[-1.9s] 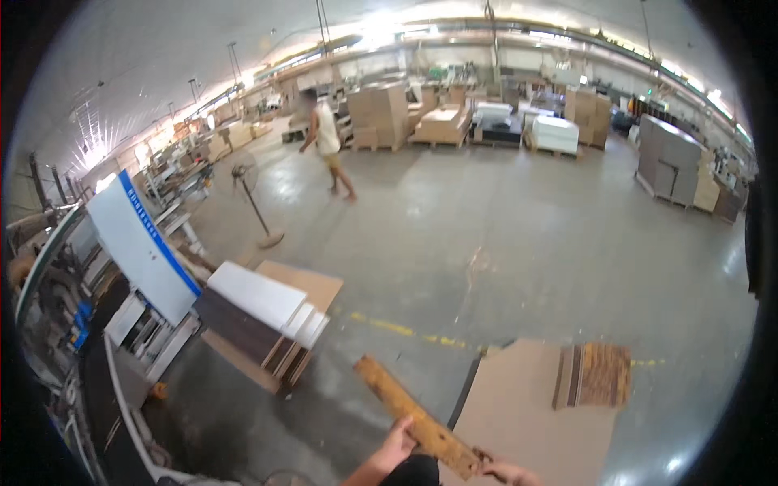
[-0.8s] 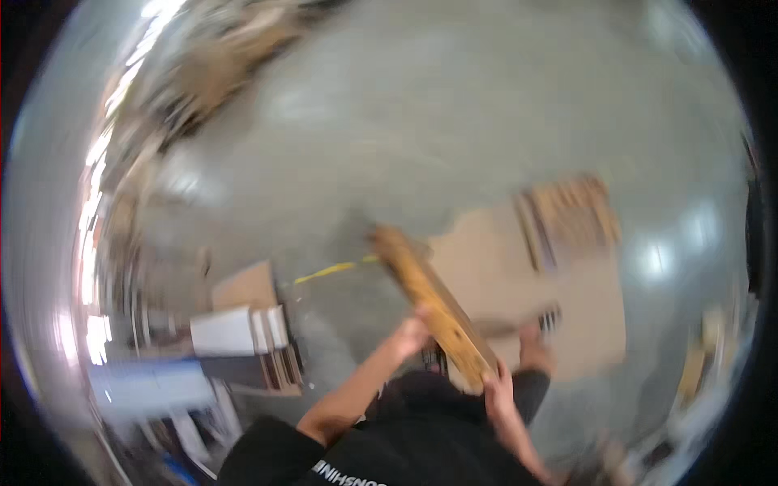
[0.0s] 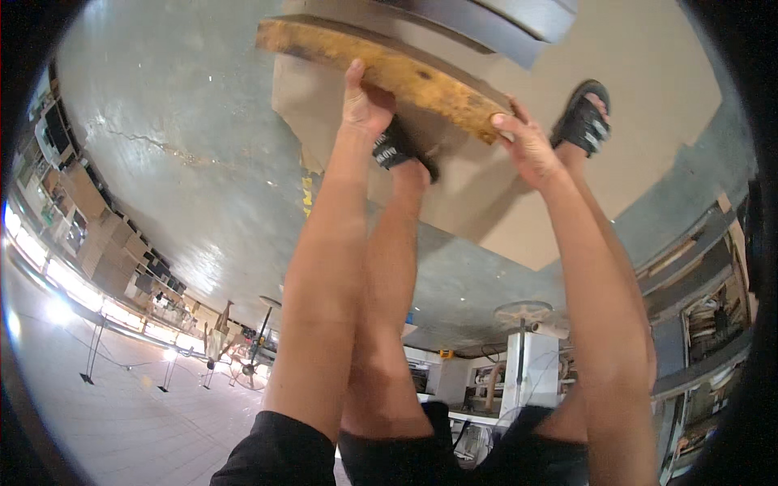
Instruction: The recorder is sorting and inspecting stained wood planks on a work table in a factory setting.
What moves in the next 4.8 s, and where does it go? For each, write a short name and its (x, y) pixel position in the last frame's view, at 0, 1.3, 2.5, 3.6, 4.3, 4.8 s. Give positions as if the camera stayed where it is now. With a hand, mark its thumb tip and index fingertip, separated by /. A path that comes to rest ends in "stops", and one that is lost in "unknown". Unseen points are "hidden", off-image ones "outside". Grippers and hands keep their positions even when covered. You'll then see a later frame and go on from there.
bundle of stained wood planks: (383, 75) (421, 25) outside outside hidden hidden
left hand: (357, 59)/(376, 49) (214, 6)/(247, 14) outside (494, 300)/(492, 268) unknown
right hand: (495, 119)/(503, 97) (457, 57)/(490, 51) (499, 65)/(502, 66) (615, 282)/(613, 262) (617, 374)/(606, 371) (619, 346)/(613, 344)

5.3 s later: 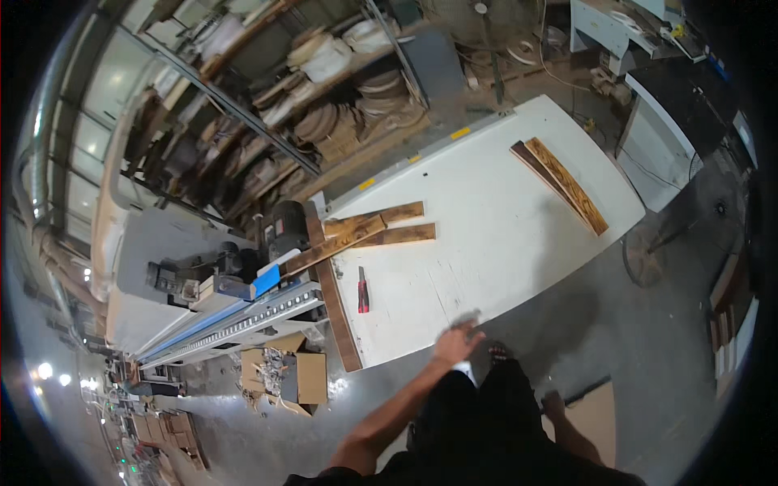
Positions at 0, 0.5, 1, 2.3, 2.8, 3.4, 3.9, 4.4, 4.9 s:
stained wood plank: (334, 245) (379, 243) (398, 245) (436, 301) (462, 301) (459, 300) (460, 300) (456, 291) (461, 293)
stained wood plank: (389, 236) (389, 236) (396, 244) (435, 302) (466, 305) (462, 306) (462, 306) (456, 296) (461, 298)
stained wood plank: (374, 216) (374, 216) (374, 216) (374, 216) (374, 216) (374, 216) (376, 222) (433, 267) (462, 286)
stained wood plank: hidden (302, 243) (302, 243) (302, 243) (302, 243) (305, 243) (370, 208) (434, 247) (473, 269)
left hand: (482, 333)/(471, 323) (374, 253)/(366, 231) (388, 255)/(390, 236) (391, 329)/(374, 308) (390, 305)/(381, 289) (312, 268)/(306, 248) (374, 232)/(376, 210) (436, 280)/(434, 254) (414, 317)/(407, 289)
right hand: (542, 407)/(545, 404) (538, 406)/(538, 404) (474, 300)/(476, 294) (496, 293)/(489, 275) (487, 301)/(478, 292) (481, 298)/(475, 292) (479, 300)/(474, 293) (459, 304)/(452, 268) (475, 291)/(471, 270)

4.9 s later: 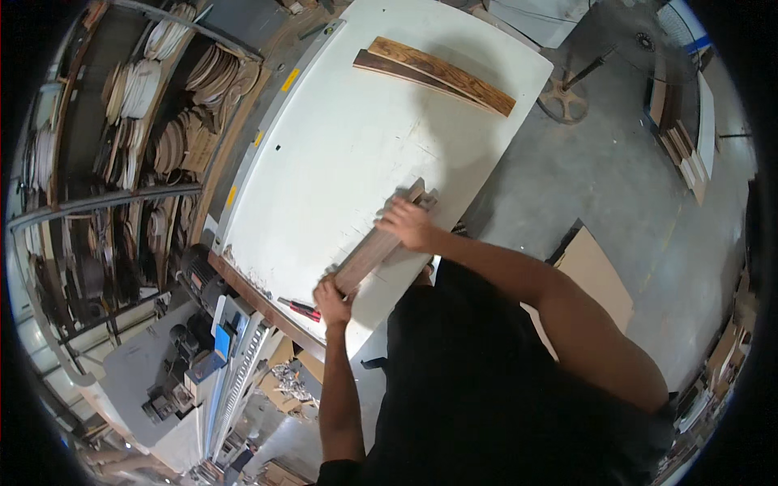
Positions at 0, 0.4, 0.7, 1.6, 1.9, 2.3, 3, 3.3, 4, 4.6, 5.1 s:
stained wood plank: (374, 239) (362, 245) (368, 239) (361, 249) (359, 220) (416, 73) (430, 77) (430, 75) (443, 57) stops
left hand: (355, 292)/(331, 273) (337, 306)/(308, 297) (334, 297)/(320, 292) (282, 305)/(275, 303) (278, 246)/(273, 240) (318, 248)/(292, 241) (347, 318)/(320, 316) (353, 316)/(325, 313) (363, 322)/(333, 316) (347, 304)/(333, 292) (354, 302)/(333, 300)
right hand: (395, 239)/(377, 222) (416, 222)/(412, 175) (420, 222)/(421, 179) (423, 208)/(426, 185) (427, 213)/(419, 177) (434, 103)/(435, 75) (409, 87)/(414, 59) (417, 83)/(414, 63) (422, 75)/(427, 38) (432, 212)/(417, 195) (439, 205)/(427, 179)

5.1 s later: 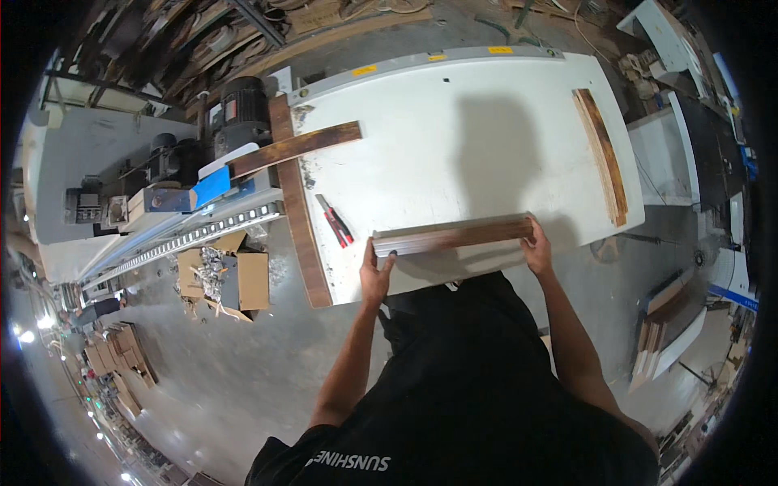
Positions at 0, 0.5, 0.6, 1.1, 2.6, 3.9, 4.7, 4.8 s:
dark stained wood plank: (292, 147) (305, 145) (305, 143) (469, 222) (466, 226) (462, 224) (442, 230) (436, 230)
left hand: (393, 256)/(370, 238) (296, 156)/(285, 125) (293, 154)/(288, 131) (452, 218)/(456, 203) (430, 228)/(417, 216) (380, 246)/(365, 225) (402, 257)/(394, 224) (401, 254)/(390, 222)
right hand: (521, 239)/(528, 214) (496, 255)/(511, 221) (475, 258)/(482, 220) (465, 237)/(468, 209) (470, 248)/(473, 208) (474, 247)/(480, 212) (467, 247)/(464, 211) (467, 246)/(463, 214)

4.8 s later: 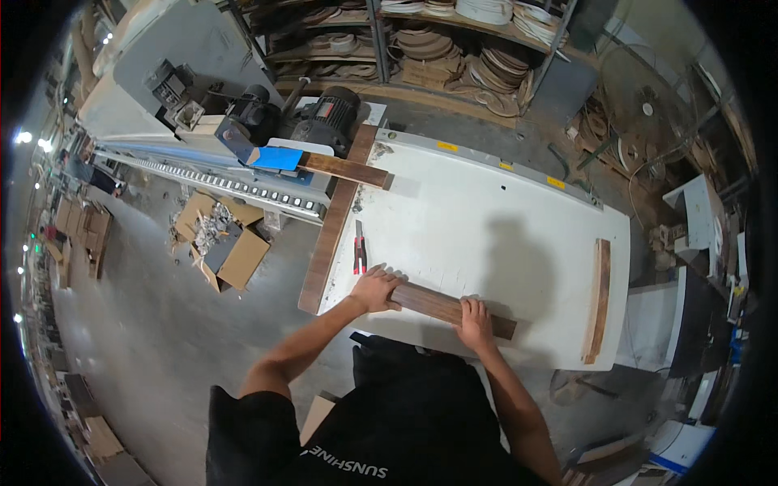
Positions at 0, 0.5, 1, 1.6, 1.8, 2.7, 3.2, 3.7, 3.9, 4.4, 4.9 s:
stained wood plank: (440, 305) (451, 310) (451, 310) (453, 308) (449, 306) (455, 309) (449, 310) (452, 311) stops
brown stained wood plank: (340, 169) (354, 174) (477, 246) (456, 297) (450, 296) (458, 299) hidden hidden hidden hidden hidden
left hand: (399, 305)/(404, 274) (385, 177)/(384, 148) (465, 256)/(474, 238) (417, 296)/(417, 279) (373, 282)/(362, 264) (458, 298)/(451, 290) (473, 302)/(471, 299) stops
right hand: (454, 327)/(464, 299) (446, 327)/(453, 307) (447, 316)/(466, 285) (449, 319)/(471, 291) (480, 330)/(510, 302) (471, 335)/(497, 298) (468, 332)/(491, 305) stops

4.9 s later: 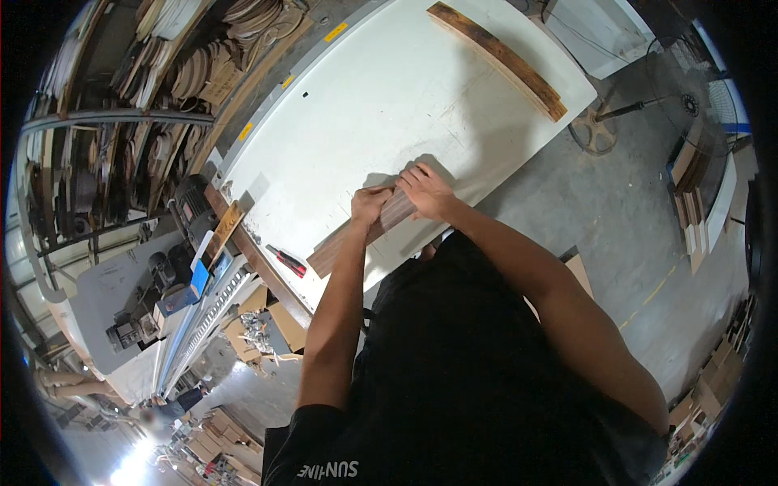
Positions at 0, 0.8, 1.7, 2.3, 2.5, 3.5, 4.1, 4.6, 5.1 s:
golden stained wood plank: (224, 231) (224, 231) (224, 231) (229, 224) (239, 202) (364, 206) (363, 207) (366, 204) (372, 193)
left hand: (391, 192)/(387, 190) (300, 261)/(296, 251) (326, 263)/(316, 254) (233, 241)/(208, 226) (244, 214)/(233, 200) (319, 246)/(309, 241) (316, 254)/(305, 250) (319, 244)/(306, 242) (333, 229)/(329, 221)
right hand: (413, 218)/(400, 180) (415, 217)/(399, 179) (426, 205)/(440, 160) (452, 233)/(476, 184) (444, 240)/(475, 202) (414, 205)/(420, 161) (423, 189)/(429, 156) (409, 205)/(412, 158) (412, 217)/(390, 172)

